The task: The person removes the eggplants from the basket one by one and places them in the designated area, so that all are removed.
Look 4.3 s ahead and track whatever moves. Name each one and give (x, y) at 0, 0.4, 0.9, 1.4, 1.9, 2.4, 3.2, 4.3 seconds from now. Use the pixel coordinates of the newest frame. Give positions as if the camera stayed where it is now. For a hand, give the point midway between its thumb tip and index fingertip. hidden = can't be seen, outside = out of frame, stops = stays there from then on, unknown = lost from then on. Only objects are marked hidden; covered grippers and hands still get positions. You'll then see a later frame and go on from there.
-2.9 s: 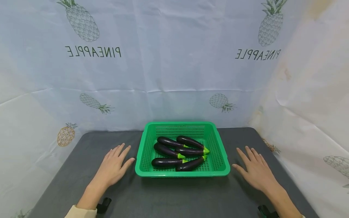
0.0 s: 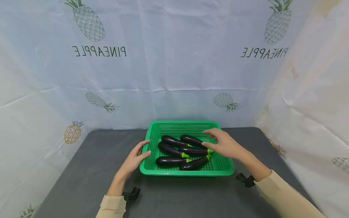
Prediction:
dark purple eggplant: (195, 163) (195, 163) (195, 163) (195, 163) (195, 163) (191, 164) (192, 163) (208, 148)
right hand: (203, 140) (197, 142) (190, 147) (191, 152) (188, 163) (188, 169) (187, 165) (207, 151)

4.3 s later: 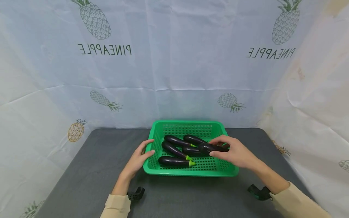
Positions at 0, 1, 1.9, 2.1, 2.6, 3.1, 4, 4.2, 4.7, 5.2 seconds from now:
dark purple eggplant: (213, 148) (236, 137) (245, 141) (244, 143) (242, 149) (243, 151) (242, 142) stops
right hand: (212, 151) (234, 138) (243, 141) (241, 144) (238, 150) (239, 153) (238, 142) (238, 139) (231, 133) (215, 134)

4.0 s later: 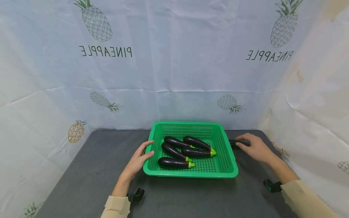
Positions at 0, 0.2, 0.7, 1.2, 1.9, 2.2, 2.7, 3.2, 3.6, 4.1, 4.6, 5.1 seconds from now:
dark purple eggplant: (198, 153) (198, 153) (198, 153) (198, 153) (198, 153) (198, 153) (198, 153) (198, 153) (195, 153) (194, 150) (192, 145) (191, 139)
right hand: (238, 144) (237, 141) (231, 135) (214, 135) (195, 139) (191, 140) (189, 145) (186, 152) (186, 154) (184, 152) (182, 146) (183, 139)

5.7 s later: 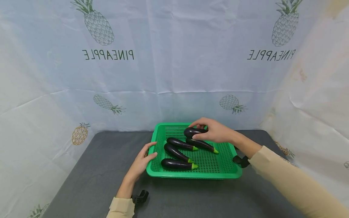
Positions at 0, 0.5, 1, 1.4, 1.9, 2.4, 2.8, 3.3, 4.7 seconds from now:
dark purple eggplant: (199, 133) (210, 132) (224, 135) (235, 136) (244, 139) (245, 146) (245, 148) (244, 150) (246, 151)
right hand: (192, 134) (204, 133) (220, 135) (231, 135) (240, 139) (243, 146) (241, 150) (238, 153) (240, 146)

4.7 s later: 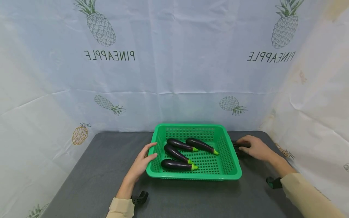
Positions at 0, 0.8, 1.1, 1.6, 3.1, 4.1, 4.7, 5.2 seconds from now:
dark purple eggplant: (201, 145) (201, 145) (201, 145) (201, 145) (201, 145) (200, 146) (198, 142) (196, 141)
right hand: (240, 147) (235, 135) (228, 132) (213, 129) (191, 138) (193, 143) (190, 140) (190, 140)

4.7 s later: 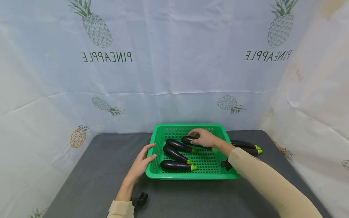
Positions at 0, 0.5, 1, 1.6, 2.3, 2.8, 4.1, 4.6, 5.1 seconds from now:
dark purple eggplant: (196, 142) (194, 141) (198, 139) (209, 136) (228, 137) (242, 142) (248, 157) stops
right hand: (189, 140) (189, 140) (194, 138) (207, 135) (226, 137) (241, 141) (243, 158) (241, 161) (243, 161)

